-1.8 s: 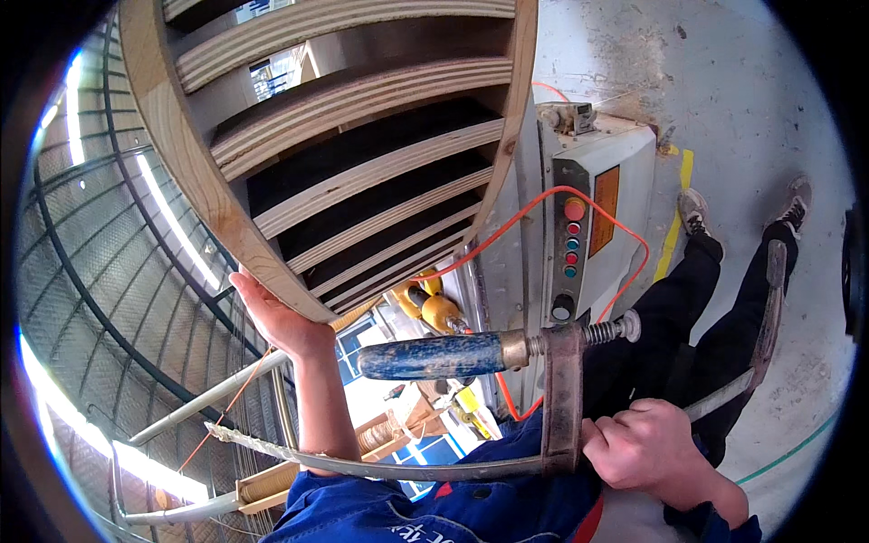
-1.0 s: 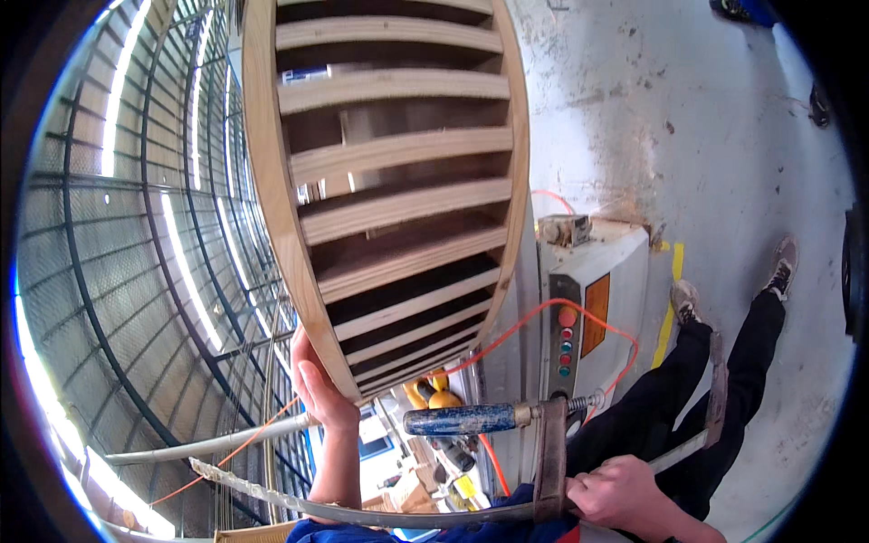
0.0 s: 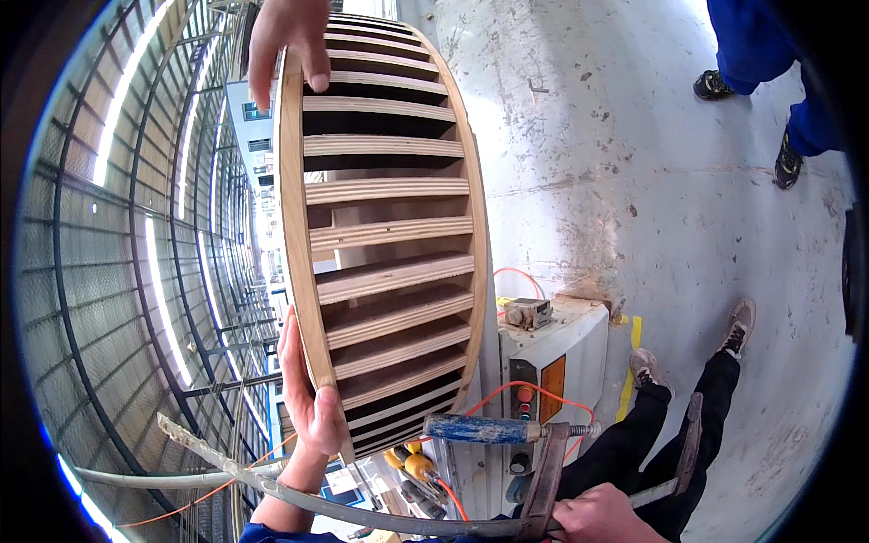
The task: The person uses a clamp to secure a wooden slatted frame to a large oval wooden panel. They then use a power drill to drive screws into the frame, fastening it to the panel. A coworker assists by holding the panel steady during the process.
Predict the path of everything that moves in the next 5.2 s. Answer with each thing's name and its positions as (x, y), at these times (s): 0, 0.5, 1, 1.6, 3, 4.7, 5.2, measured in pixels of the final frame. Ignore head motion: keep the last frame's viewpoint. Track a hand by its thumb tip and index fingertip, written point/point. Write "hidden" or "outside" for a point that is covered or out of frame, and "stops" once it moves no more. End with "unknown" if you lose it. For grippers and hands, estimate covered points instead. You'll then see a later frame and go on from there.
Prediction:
metal bar clamp with blue handle: (532, 521) (538, 519) (553, 520) (584, 538) outside hidden hidden
right hand: (548, 520)/(562, 512) (557, 516)/(573, 505) (571, 518)/(588, 504) outside outside/(715, 537) unknown

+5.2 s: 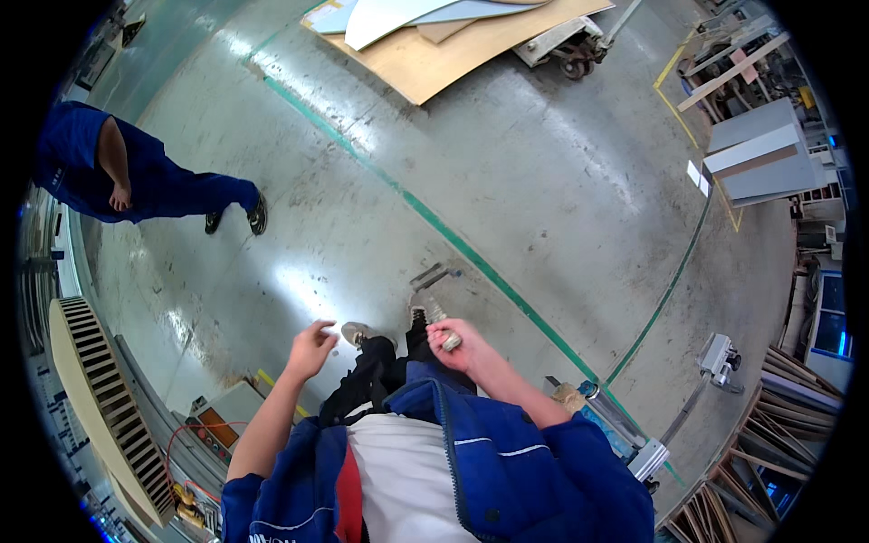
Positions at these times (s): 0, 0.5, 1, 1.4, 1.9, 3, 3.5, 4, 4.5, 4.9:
metal bar clamp with blue handle: (433, 307) (487, 271) hidden hidden hidden hidden hidden hidden hidden hidden
left hand: (338, 341)/(334, 326) (310, 432)/(311, 434) (321, 435)/(326, 435) (330, 460)/(336, 460) (322, 447)/(327, 446) (310, 456)/(319, 453) (263, 457)/(268, 454) (162, 457)/(162, 455) (113, 419)/(102, 419) (112, 419)/(102, 417)
right hand: (432, 324)/(435, 326) (485, 278)/(491, 282) (493, 237)/(498, 240) (497, 233)/(503, 233) (376, 280)/(378, 262) unknown

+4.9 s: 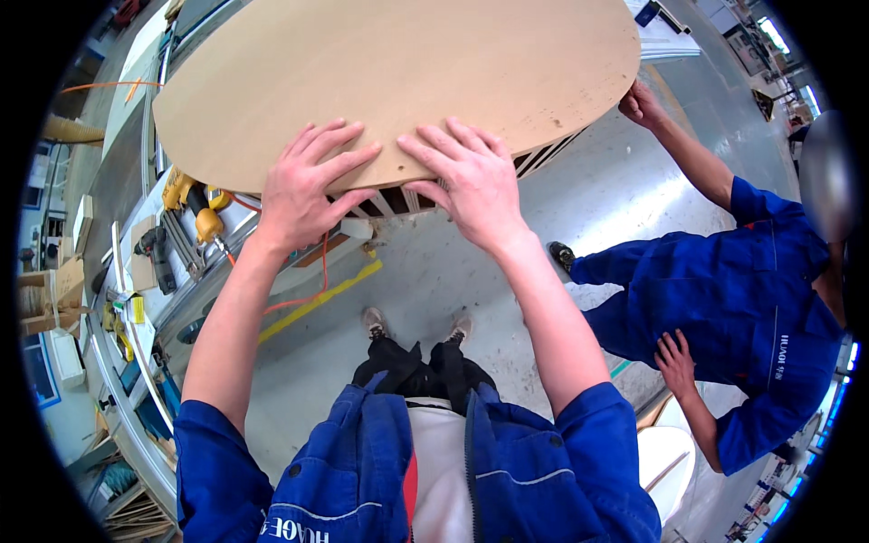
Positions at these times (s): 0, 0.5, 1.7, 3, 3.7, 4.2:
left hand: (369, 188)/(378, 143) (360, 183)/(389, 139) (332, 217)/(374, 167) (356, 173)/(390, 125) stops
right hand: (413, 185)/(408, 138) (410, 213)/(415, 183) (371, 170)/(377, 140) (374, 166)/(374, 148) stops

